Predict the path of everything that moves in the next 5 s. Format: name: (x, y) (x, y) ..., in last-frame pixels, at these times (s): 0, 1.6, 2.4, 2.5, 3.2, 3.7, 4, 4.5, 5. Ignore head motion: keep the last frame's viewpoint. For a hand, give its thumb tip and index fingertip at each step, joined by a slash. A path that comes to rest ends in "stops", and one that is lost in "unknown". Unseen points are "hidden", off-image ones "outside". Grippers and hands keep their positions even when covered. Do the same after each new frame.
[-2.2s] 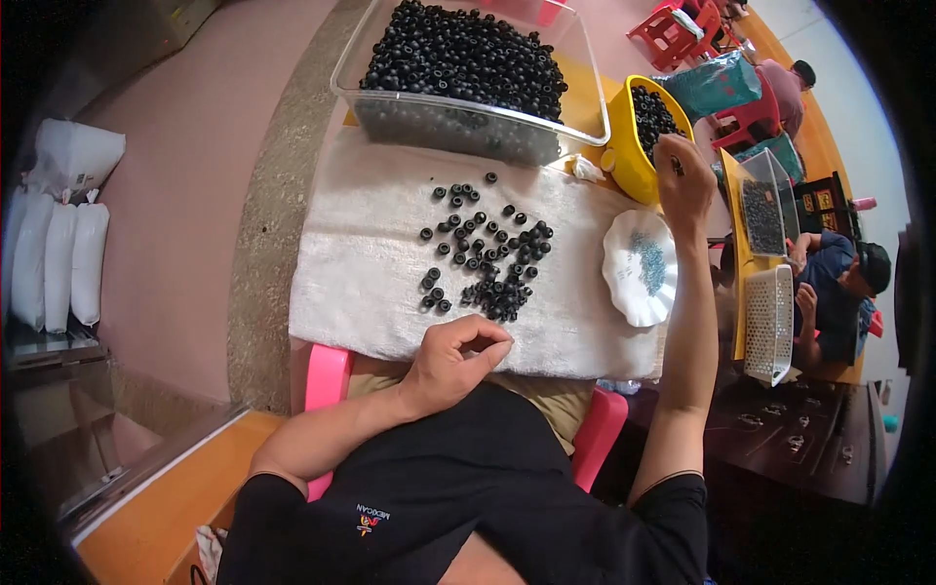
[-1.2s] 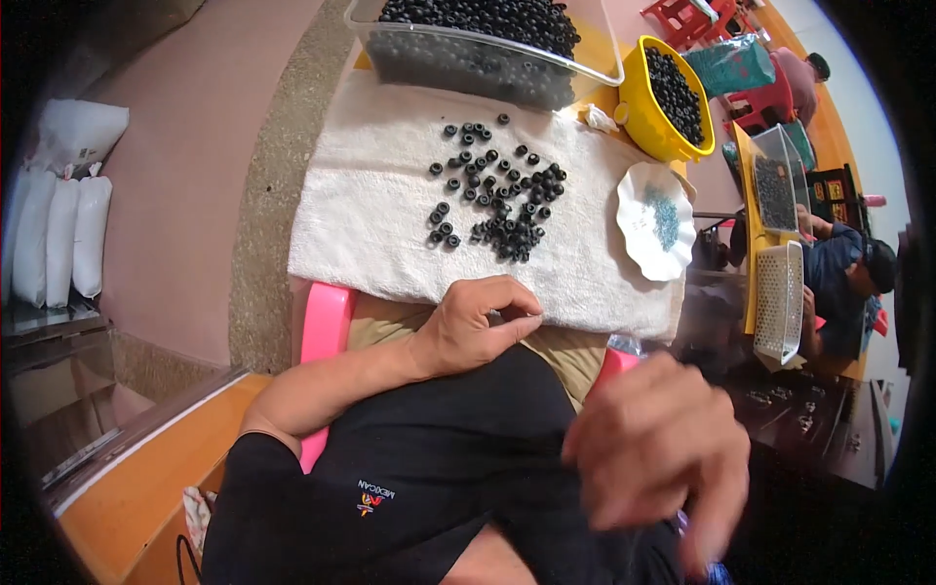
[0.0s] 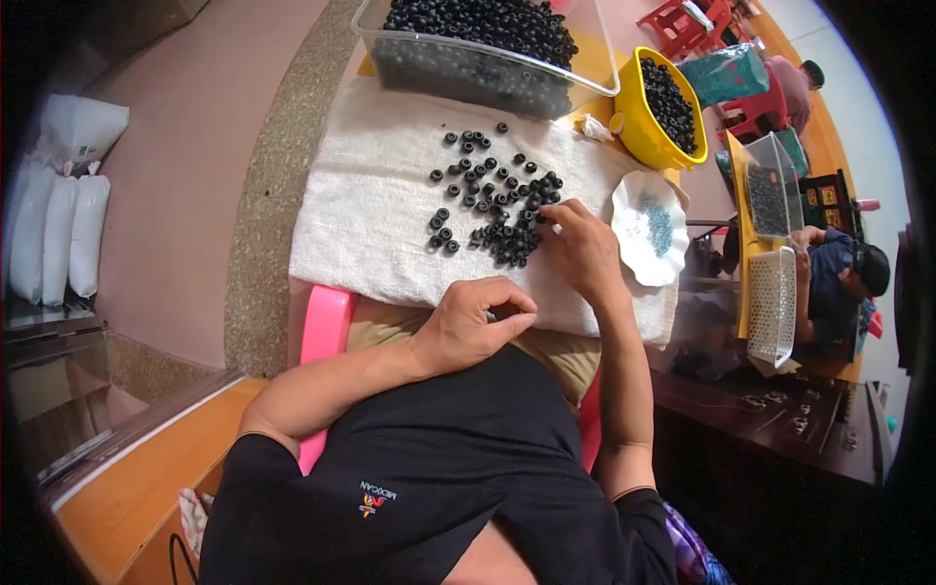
large black plastic bead: (541, 218) hidden (531, 298) (530, 298) (529, 301) (530, 301) (530, 300) (528, 297) (527, 288)
small black plastic insert: hidden hidden hidden hidden hidden (535, 236) (545, 236) (543, 247) (542, 257)
left hand: (526, 319)/(529, 312) (518, 287)/(518, 284) (521, 300)/(521, 287) (521, 300)/(521, 286) (521, 296)/(520, 286) (522, 298)/(521, 286) (522, 297)/(520, 287) (521, 294)/(519, 284) (519, 284)/(517, 281)
right hand: (549, 230)/(547, 213) (520, 302)/(525, 280) (520, 316)/(522, 293) (522, 314)/(525, 290) (555, 246)/(549, 232) (547, 243)/(541, 232) (557, 248)/(547, 231) (562, 250)/(552, 234) (547, 262)/(543, 254)

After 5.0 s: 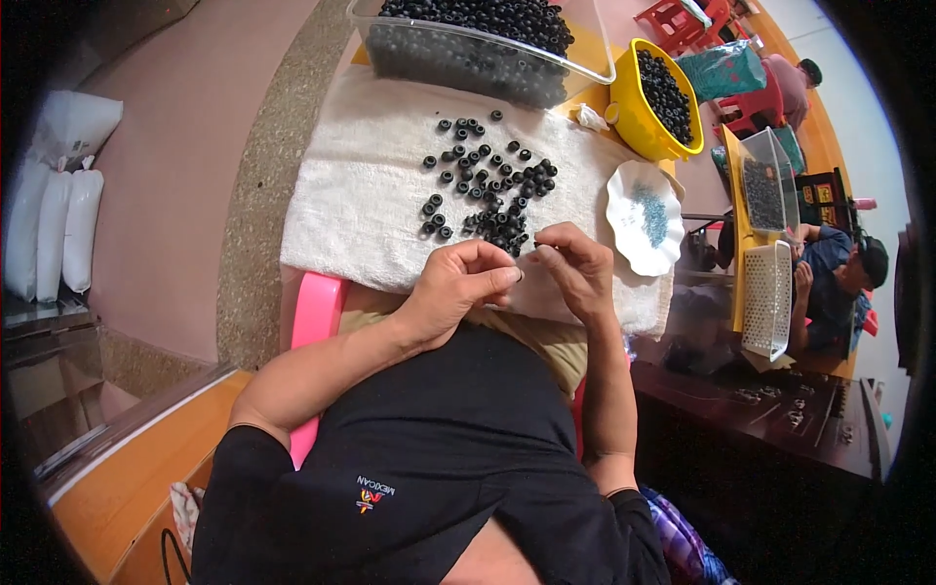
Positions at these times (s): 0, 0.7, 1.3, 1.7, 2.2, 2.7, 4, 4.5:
small black plastic insert: (537, 244) (538, 234) (540, 234) (540, 234) (540, 234) (540, 234) (538, 243) (532, 281)
left hand: (513, 272)/(511, 268) (509, 276)/(508, 269) (511, 282)/(512, 275) (512, 284)/(512, 277) (517, 288)/(520, 279) (520, 289)/(523, 284) (515, 281)/(517, 274) (514, 280)/(517, 273)
right hand: (541, 251)/(537, 242) (550, 242)/(549, 232) (635, 225)/(631, 216) (635, 231)/(628, 220) (535, 300)/(538, 294) (528, 296)/(530, 292) (547, 249)/(545, 241) (535, 288)/(533, 282)

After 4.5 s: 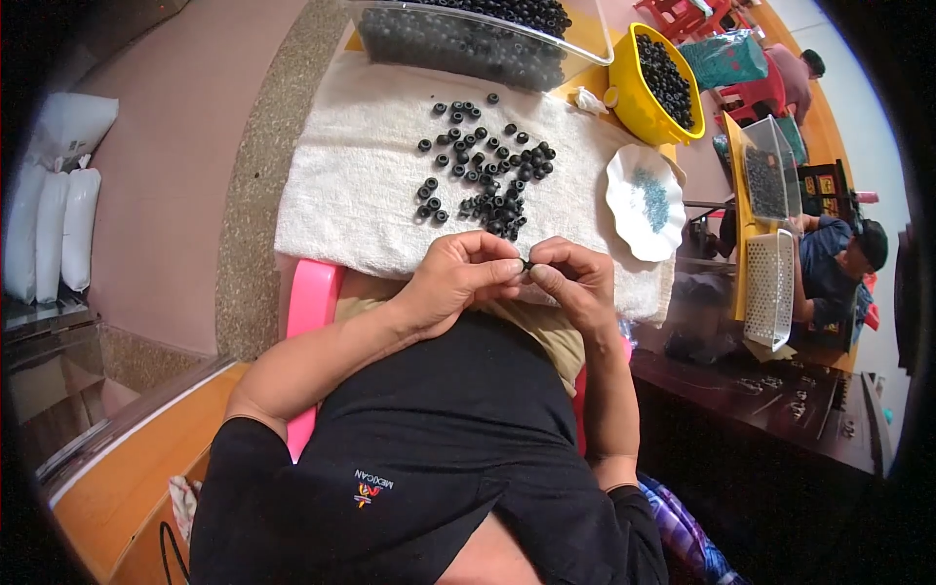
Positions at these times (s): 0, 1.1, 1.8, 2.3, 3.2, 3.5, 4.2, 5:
right hand: (533, 272)/(531, 265) (526, 273)/(525, 266) (513, 278)/(527, 243) (508, 276)/(523, 244) (514, 275)/(558, 237) (515, 278)/(552, 243) (522, 272)/(565, 235) (522, 274)/(550, 241)

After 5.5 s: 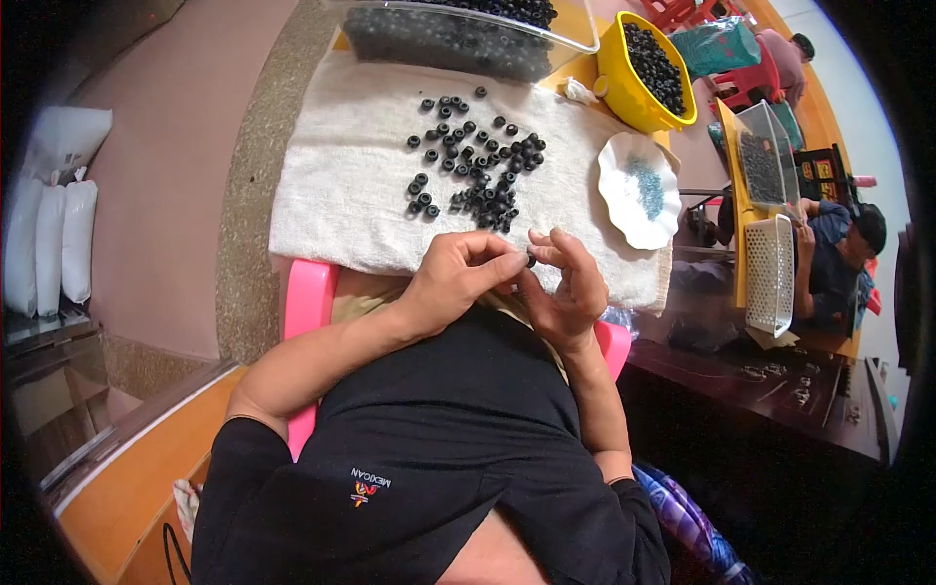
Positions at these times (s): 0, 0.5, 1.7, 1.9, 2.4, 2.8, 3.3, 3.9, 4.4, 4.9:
large black plastic bead: (529, 260) (621, 184) hidden hidden hidden hidden hidden hidden hidden hidden
large black plastic bead: hidden hidden (510, 185) (519, 191) (508, 251) hidden hidden hidden hidden hidden
small black plastic insert: hidden hidden hidden hidden hidden hidden hidden (529, 250) (519, 204) (519, 204)
left hand: (515, 257)/(519, 264) (505, 266)/(509, 266) (513, 276)/(512, 272) (512, 272)/(511, 269) (506, 259)/(508, 245) (505, 263)/(505, 253) stops
right hand: (517, 267)/(551, 224) (617, 191)/(630, 173) (524, 201)/(512, 181) (525, 204)/(523, 186) (508, 263)/(513, 245) (509, 273)/(512, 254) (518, 273)/(520, 265) (538, 260)/(538, 256) (537, 219)/(537, 208) (631, 203)/(633, 195)

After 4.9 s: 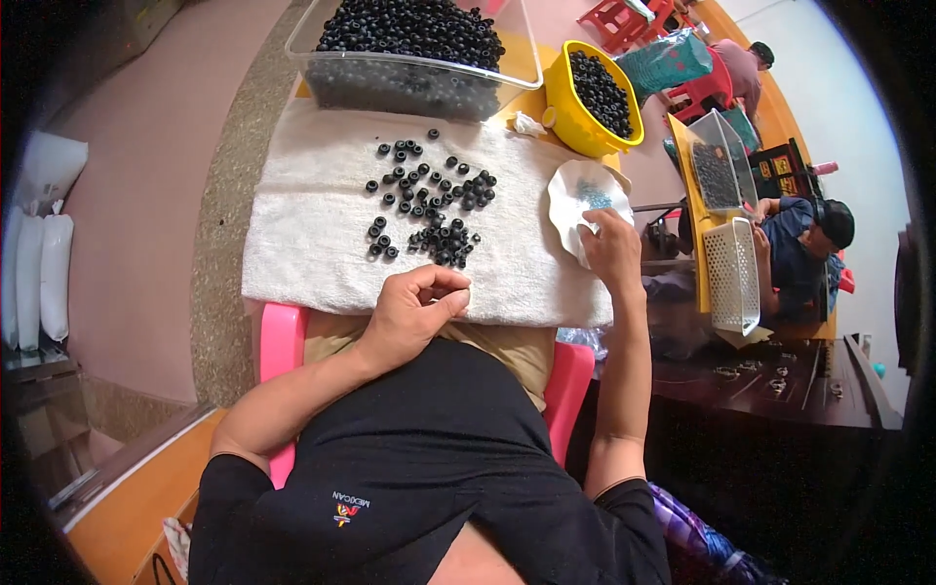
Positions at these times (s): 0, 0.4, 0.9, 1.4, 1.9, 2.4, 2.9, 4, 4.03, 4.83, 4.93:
large black plastic bead: hidden hidden hidden hidden (474, 299) (473, 299) (471, 300) (483, 314) (484, 314) hidden hidden
left hand: (462, 297)/(467, 287) (461, 299)/(465, 290) (462, 299)/(464, 290) (464, 299)/(468, 291) (464, 298)/(468, 293) (460, 292)/(464, 289) (458, 292)/(461, 285) (473, 317)/(474, 312) (473, 315)/(474, 309) (466, 297)/(468, 289) (467, 297)/(468, 289)
right hand: (587, 226)/(588, 218) (583, 224)/(580, 219) (581, 229)/(578, 220) (500, 300)/(500, 293) (477, 312)/(476, 306) (472, 306)/(483, 295) (468, 310)/(483, 295) (480, 329)/(486, 317) (479, 327)/(485, 314) (491, 244)/(488, 230) (487, 243)/(483, 230)

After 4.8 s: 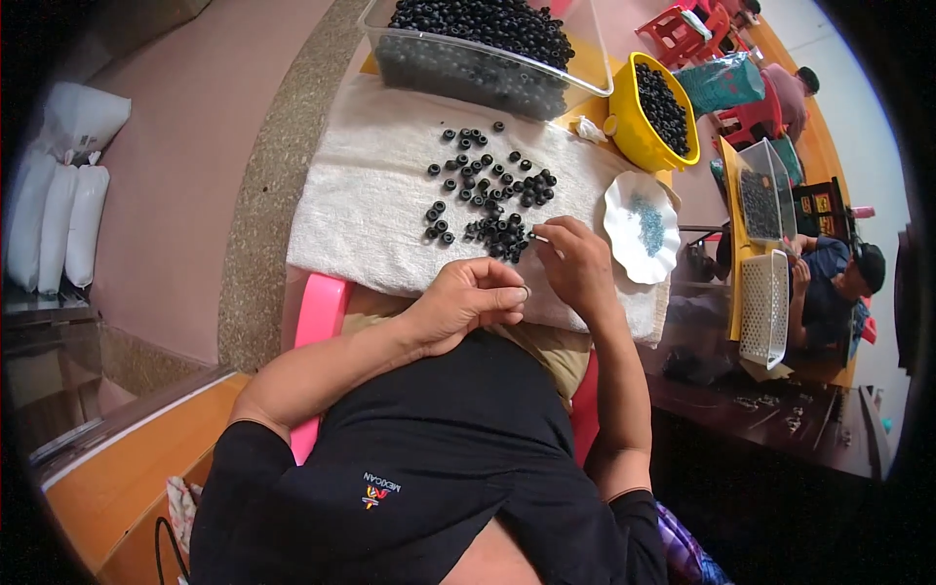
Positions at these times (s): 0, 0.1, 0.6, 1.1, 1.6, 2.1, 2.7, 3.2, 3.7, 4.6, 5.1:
small black plastic insert: (531, 234) (529, 234) (530, 255) (531, 278) (530, 293) (530, 292) (530, 291) (530, 292) hidden hidden hidden
right hand: (545, 244)/(543, 230) (541, 242)/(538, 229) (555, 250)/(550, 238) (538, 279)/(540, 275) (530, 298)/(533, 292) (528, 301)/(527, 295) (537, 296)/(534, 289) (535, 296)/(533, 289) (530, 297)/(527, 290) (519, 298)/(538, 274) (524, 299)/(552, 268)

